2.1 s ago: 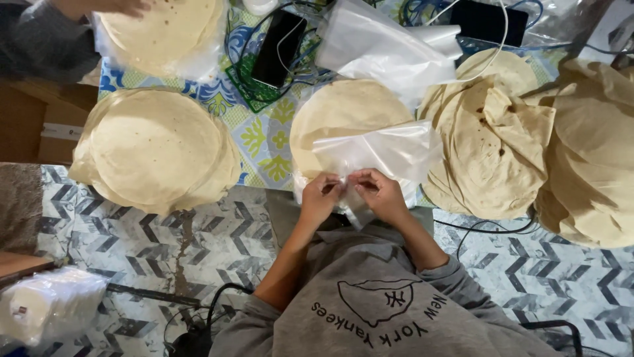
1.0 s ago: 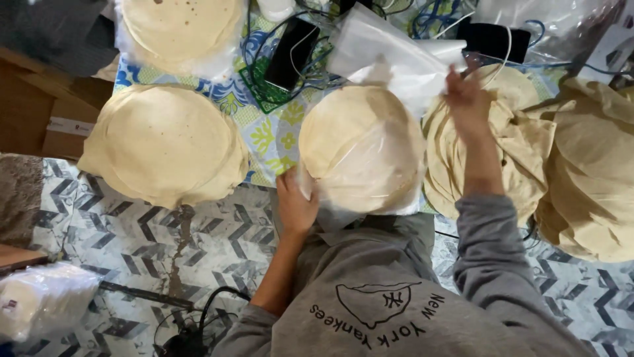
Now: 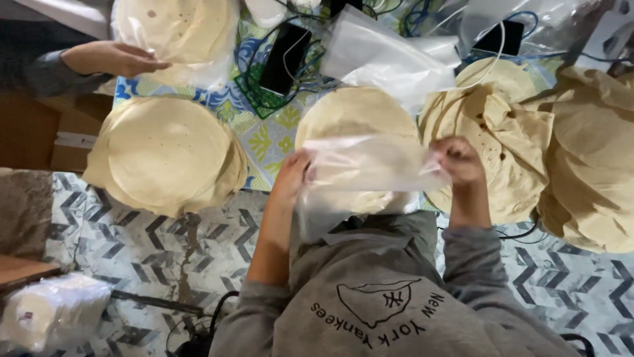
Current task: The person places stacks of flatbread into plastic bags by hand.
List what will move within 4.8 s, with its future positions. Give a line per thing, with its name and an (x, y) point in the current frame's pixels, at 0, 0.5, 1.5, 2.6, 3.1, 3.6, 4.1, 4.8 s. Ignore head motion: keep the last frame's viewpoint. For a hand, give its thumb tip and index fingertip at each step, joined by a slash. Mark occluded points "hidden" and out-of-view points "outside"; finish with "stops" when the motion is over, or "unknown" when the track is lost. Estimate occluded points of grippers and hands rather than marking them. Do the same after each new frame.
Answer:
clear plastic sheet: (363, 178) (355, 140) (356, 155) (356, 155) (356, 155) (356, 155) hidden hidden
flatbread with dark spot cluster: (505, 137) (505, 137) (505, 137) (505, 137) (507, 153) (439, 263) (368, 174) (357, 137)
left hand: (309, 154)/(313, 158) (300, 107)/(294, 113) (304, 197)/(298, 189) (263, 139)/(280, 138) (250, 148)/(251, 143) (379, 263)/(393, 203) (320, 147)/(316, 137) (320, 169)/(310, 157)
right hand: (434, 157)/(431, 155) (403, 82)/(401, 81) (413, 183)/(422, 171) (427, 104)/(441, 98) (484, 171)/(490, 171) (481, 292)/(467, 270) (421, 140)/(436, 130) (413, 114)/(420, 112)

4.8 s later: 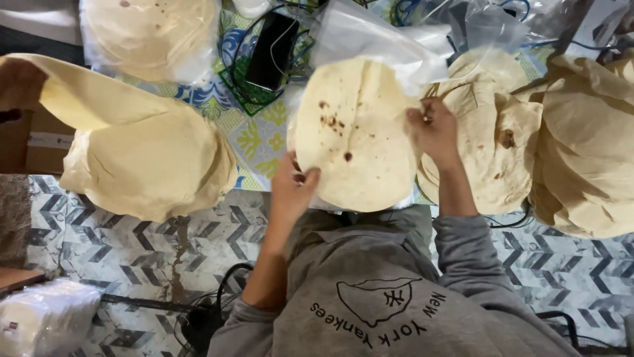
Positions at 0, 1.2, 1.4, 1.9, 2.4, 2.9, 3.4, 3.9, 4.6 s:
clear plastic sheet: (482, 36) (482, 36) (482, 36) (453, 20) (362, 145) (355, 158) (356, 158) (351, 152) (349, 129)
left hand: (317, 167)/(306, 155) (298, 176)/(299, 175) (292, 196)/(292, 194) (275, 191)/(270, 186) (325, 174)/(321, 166) (309, 170)/(304, 162) (311, 164)/(310, 156) (300, 179)/(299, 172) (292, 140)/(285, 132)
right hand: (409, 110)/(417, 107) (400, 139)/(409, 126) (431, 93)/(442, 71) (436, 48)/(439, 40) (347, 180)/(343, 161) (412, 161)/(417, 161) (408, 154)/(411, 153) (410, 143)/(413, 144) (409, 97)/(410, 100)

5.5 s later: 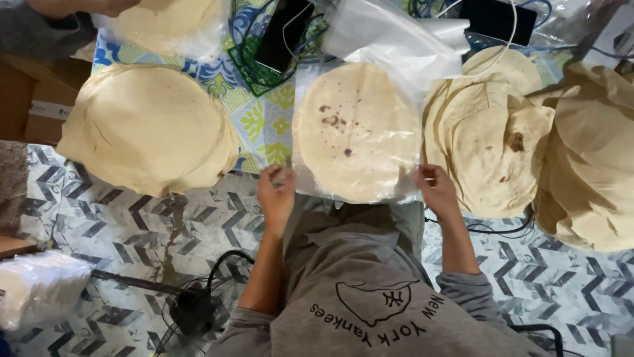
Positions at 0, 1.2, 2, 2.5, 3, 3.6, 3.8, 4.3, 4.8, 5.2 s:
clear plastic sheet: (358, 134) (382, 126) (382, 126) (382, 126) (382, 126) (382, 126) hidden hidden hidden hidden
flatbread with light brown spots: (510, 152) (508, 152) (514, 142) (507, 187) (494, 273) (387, 178) (378, 125) (368, 132) (367, 133) (375, 132)
left hand: (290, 174)/(280, 169) (257, 145)/(260, 140) (268, 145)/(266, 139) (243, 152)/(241, 141) (403, 220)/(414, 205) (327, 176)/(325, 156) (315, 124)/(310, 118) (307, 129)/(300, 137) (314, 129)/(305, 128) (313, 137)/(309, 125)
right hand: (415, 176)/(420, 170) (452, 134)/(462, 114) (521, 162)/(518, 160) unknown

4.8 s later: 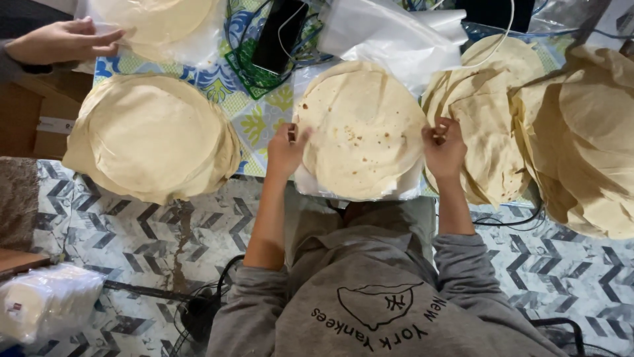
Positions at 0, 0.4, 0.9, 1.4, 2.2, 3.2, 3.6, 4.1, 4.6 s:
bunch of clear plastic sheets: (388, 37) (388, 37) (388, 37) (383, 25) outside (462, 30) (455, 30) (457, 38) (457, 38)
clear plastic sheet: hidden hidden hidden hidden outside (460, 35) (450, 51) (379, 155) (364, 156)
left hand: (307, 130)/(298, 130) (305, 139)/(301, 127) (311, 153)/(301, 145) (304, 196)/(301, 191) (306, 187)/(304, 179) (300, 190)/(302, 182) (326, 184)/(328, 176) (313, 179)/(311, 179) (331, 180)/(310, 161)
right hand: (428, 128)/(440, 119) (422, 135)/(436, 117) (407, 153)/(429, 129) (414, 89)/(404, 72) outside (511, 14)/(508, 8) (441, 84)/(446, 90) (440, 118)/(439, 118) (436, 116)/(440, 90)

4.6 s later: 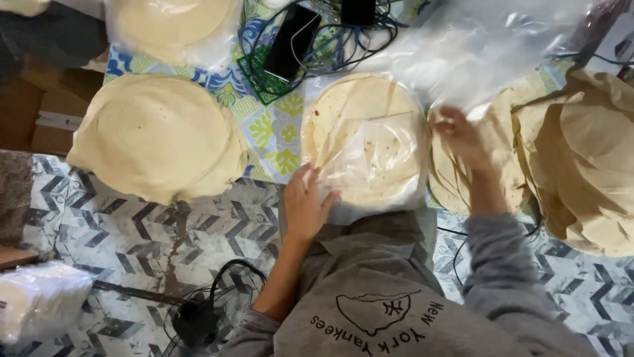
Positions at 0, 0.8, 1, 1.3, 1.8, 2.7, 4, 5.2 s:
clear plastic sheet: (369, 167) (373, 168) (362, 172) (369, 143) (362, 137) (384, 144) stops
creased flatbread with brown specks: (496, 155) (496, 155) (496, 155) (496, 155) (496, 155) (496, 155) (496, 155) (514, 153)
left hand: (335, 189)/(316, 169) (330, 180)/(328, 178) (310, 158)/(312, 152) (305, 118)/(287, 95) (298, 147)/(285, 139) (301, 197)/(294, 189) (332, 179)/(322, 152) (279, 175)/(271, 163)
right hand: (438, 131)/(443, 106) (408, 148)/(413, 144) (413, 142)/(417, 138) (430, 105)/(442, 94) (421, 125)/(440, 110) (424, 177)/(438, 164) (373, 167)/(388, 141) (531, 171)/(545, 171)

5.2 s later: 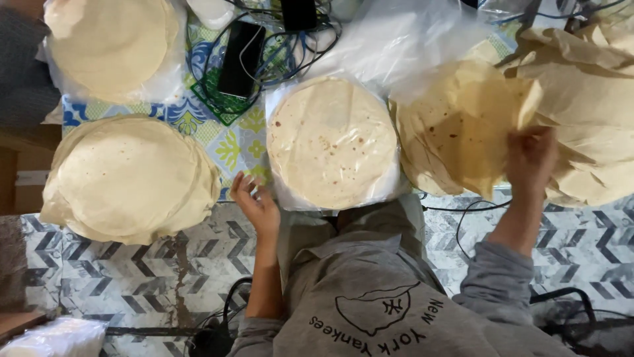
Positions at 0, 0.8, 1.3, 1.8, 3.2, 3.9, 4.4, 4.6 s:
creased flatbread with brown specks: (480, 124) (493, 207) (414, 169) (276, 170) (338, 134) stops
folded pale flatbread: (500, 114) (542, 192) (525, 192) (564, 180) (495, 126) stops
left hand: (260, 186)/(249, 177) (384, 206)/(386, 183) (363, 200)/(340, 173) (286, 221)/(269, 220) (297, 140)/(283, 130) (291, 154)/(282, 141) (302, 138)/(297, 136) (326, 139)/(297, 111)
right hand: (509, 137)/(523, 135) (495, 218)/(526, 203) (598, 208)/(582, 200) outside (382, 140)/(399, 127) (374, 156)/(395, 133) (372, 144)/(390, 117) (337, 134)/(351, 104)

